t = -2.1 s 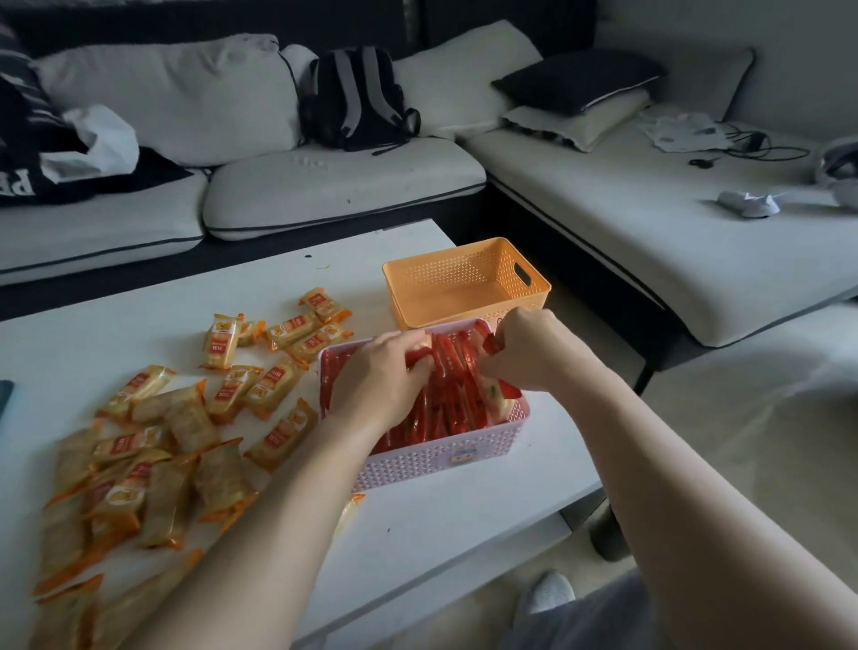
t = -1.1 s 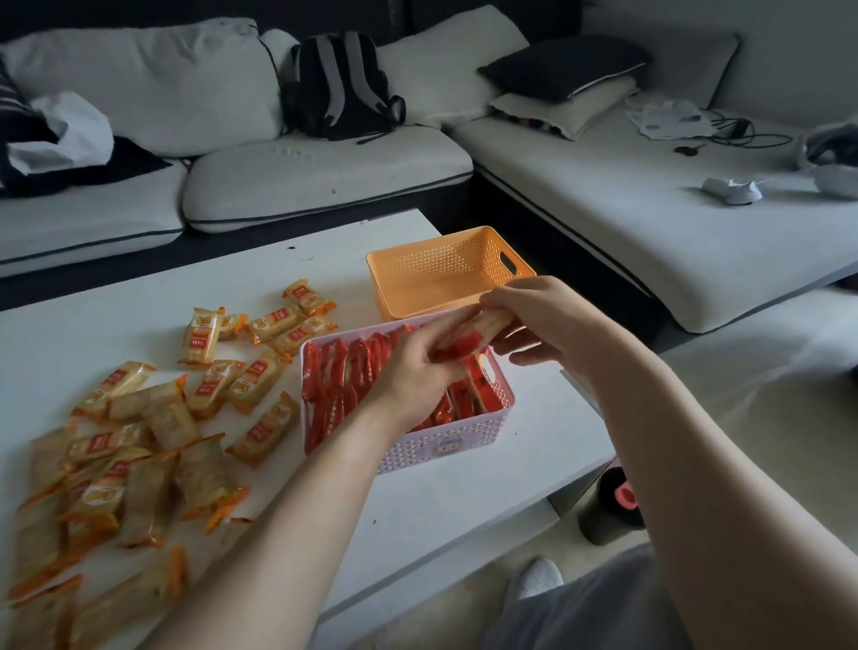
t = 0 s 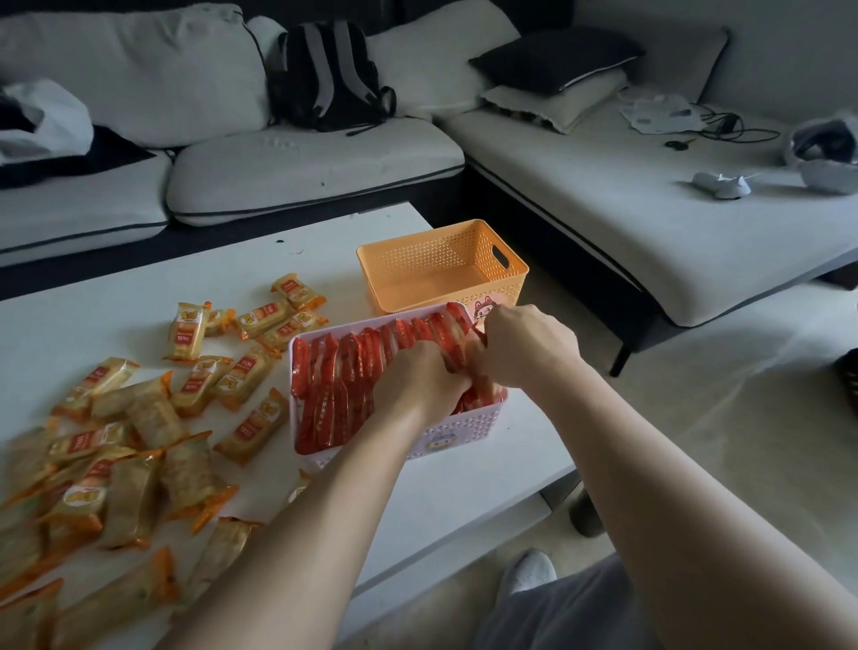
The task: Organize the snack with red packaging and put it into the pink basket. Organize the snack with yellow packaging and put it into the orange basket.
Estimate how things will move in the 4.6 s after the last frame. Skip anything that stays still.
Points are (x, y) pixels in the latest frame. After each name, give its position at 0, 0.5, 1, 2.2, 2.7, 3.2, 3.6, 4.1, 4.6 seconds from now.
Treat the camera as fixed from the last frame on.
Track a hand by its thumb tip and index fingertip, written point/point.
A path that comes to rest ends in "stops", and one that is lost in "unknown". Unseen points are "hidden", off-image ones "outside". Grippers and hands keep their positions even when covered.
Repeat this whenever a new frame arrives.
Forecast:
pink basket: (397, 389) (397, 389) (397, 389) (267, 283) (344, 242) (383, 261) stops
orange basket: (441, 271) (441, 271) (441, 271) (449, 279) (418, 330) (424, 331) (420, 343) stops
yellow snack packet: (299, 489) (299, 489) (299, 489) (299, 489) (299, 489) (299, 489) (299, 489) (276, 445) (236, 444)
yellow snack packet: (217, 562) (217, 562) (217, 562) (217, 562) (217, 562) (217, 562) (217, 562) (223, 535) (149, 570)
yellow snack packet: (115, 600) (115, 600) (115, 600) (115, 600) (115, 600) (115, 600) (115, 600) (115, 600) (72, 598)
left hand: (467, 370)/(452, 400) (467, 356)/(451, 391) (449, 358)/(443, 367) (152, 343)/(179, 352) (273, 272)/(283, 275) (313, 282)/(321, 299) (199, 483)/(183, 476) (195, 568)/(207, 501) (127, 616)/(128, 554)
right hand: (491, 346)/(499, 349) (496, 354)/(493, 350) (480, 366)/(494, 373) (381, 340)/(383, 296) (377, 394)/(390, 395) (350, 401)/(371, 389) (291, 521)/(250, 469) (285, 470)/(277, 422) (250, 457)/(243, 429)

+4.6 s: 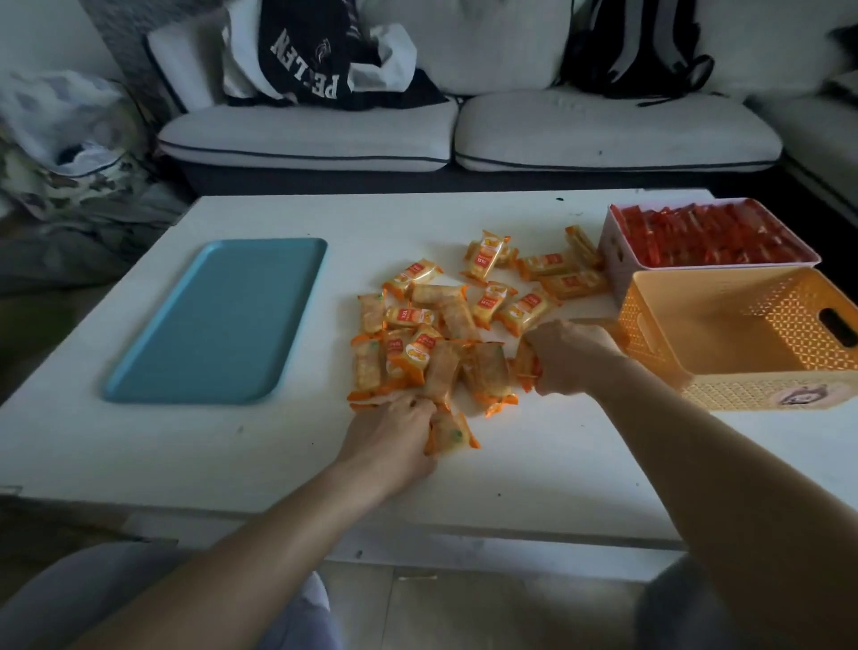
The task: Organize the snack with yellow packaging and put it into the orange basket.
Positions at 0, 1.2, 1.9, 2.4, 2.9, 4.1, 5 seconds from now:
orange basket: (744, 340) (744, 340) (744, 340) (744, 340) (669, 388) (675, 374) (675, 374)
yellow snack packet: (527, 365) (516, 375) (572, 329) (776, 325) hidden hidden hidden
yellow snack packet: (526, 359) (506, 362) (564, 321) hidden hidden hidden hidden
yellow snack packet: (449, 430) (417, 394) (485, 332) hidden hidden hidden hidden
yellow snack packet: (402, 422) (402, 394) (474, 330) hidden hidden hidden hidden
yellow snack packet: (491, 375) (500, 396) (581, 350) hidden hidden hidden hidden
left hand: (438, 454)/(437, 410) (449, 392)/(412, 352) (520, 325)/(493, 295) (775, 273)/(703, 247) (577, 351)/(600, 352) (570, 333)/(574, 323) (574, 341)/(595, 289)
right hand: (536, 380)/(533, 354) (489, 386)/(511, 356) (546, 333)/(550, 297) (826, 281)/(816, 295) (680, 342)/(654, 329) (613, 348)/(602, 352) (591, 336)/(599, 311)

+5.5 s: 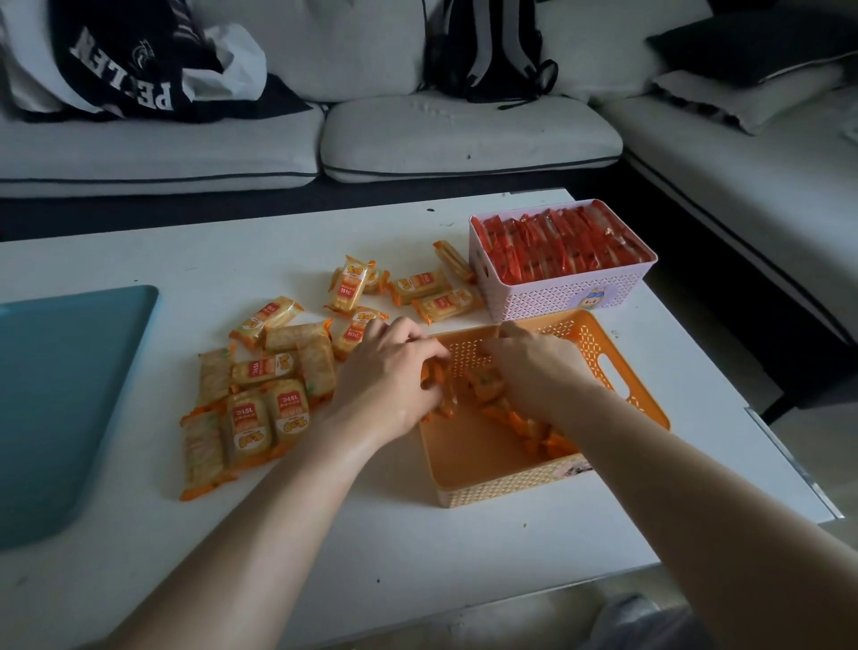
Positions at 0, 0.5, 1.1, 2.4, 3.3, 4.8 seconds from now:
left hand: (442, 377)/(449, 347) (447, 381)/(446, 342) (468, 381)/(470, 360) (493, 367)/(500, 348) (496, 367)/(499, 326) (518, 372)/(530, 332)
right hand: (509, 372)/(487, 356) (464, 375)/(487, 373) (561, 378)/(562, 362) (566, 402)/(529, 382) (510, 337)/(519, 355) (542, 336)/(541, 359)

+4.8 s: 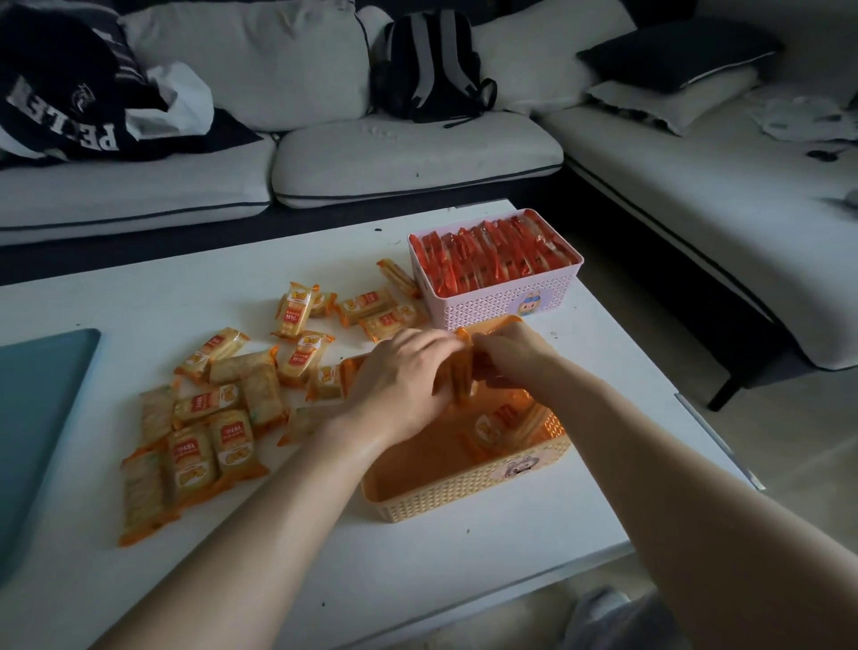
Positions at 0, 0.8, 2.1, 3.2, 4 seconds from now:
left hand: (450, 382)/(460, 342) (453, 379)/(466, 340) (471, 384)/(477, 326) (461, 377)/(488, 336) (519, 342)/(486, 329)
right hand: (474, 345)/(477, 366) (502, 364)/(527, 376) (508, 353)/(485, 329) (504, 338)/(505, 330) (531, 334)/(533, 360)

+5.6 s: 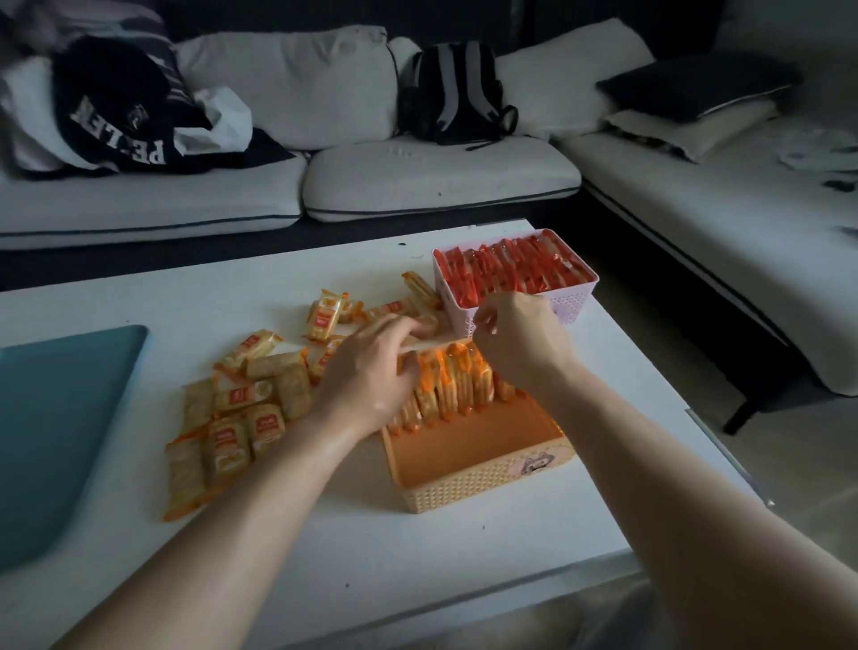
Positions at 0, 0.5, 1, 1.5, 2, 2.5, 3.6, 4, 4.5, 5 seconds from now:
bunch of yellow snack packets: (227, 449) (227, 450) (212, 460) (217, 475) (202, 398) (214, 442) (451, 372) (480, 436) (453, 445) (458, 441)
left hand: (415, 352)/(424, 332) (211, 491)/(194, 442) (195, 466)/(162, 455) (218, 425)/(226, 446) (200, 398)/(171, 397) (195, 459)/(171, 427) (454, 373)/(413, 337) (400, 410)/(407, 408) (424, 459)/(414, 422) (406, 415)/(405, 411)
right hand: (491, 322)/(480, 322) (322, 446)/(331, 398) (222, 415)/(265, 404) (199, 443)/(207, 455) (226, 427)/(230, 396) (223, 475)/(254, 428) (433, 355)/(446, 343) (491, 337)/(486, 337) (456, 421)/(433, 417) (458, 423)/(461, 414)

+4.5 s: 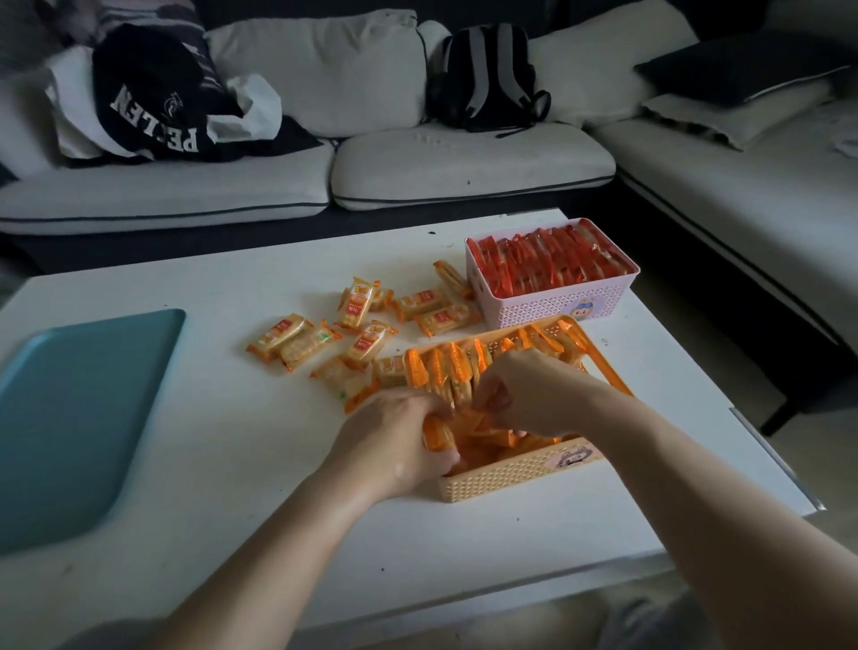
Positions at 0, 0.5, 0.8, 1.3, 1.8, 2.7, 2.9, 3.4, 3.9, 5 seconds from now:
bunch of yellow snack packets: (493, 436) (497, 432) (479, 412) (468, 410) (501, 419) (491, 419) (477, 411) (505, 413) (503, 423) (513, 424)
left hand: (464, 449)/(453, 411) (445, 404)/(443, 400) (456, 418)/(443, 375) (456, 429)/(439, 374) (461, 403)/(437, 365) (464, 412)/(461, 381) (467, 407)/(463, 368) (482, 410)/(477, 388) (483, 395)/(480, 384) (503, 398)/(504, 373)
right hand: (494, 411)/(471, 406) (496, 414)/(499, 405) (490, 405)/(501, 398) (467, 368)/(473, 399) (504, 381)/(501, 393) (494, 380)/(524, 406) (461, 366)/(488, 406) (527, 403)/(560, 395) (549, 389)/(553, 386) (561, 411)/(561, 399)

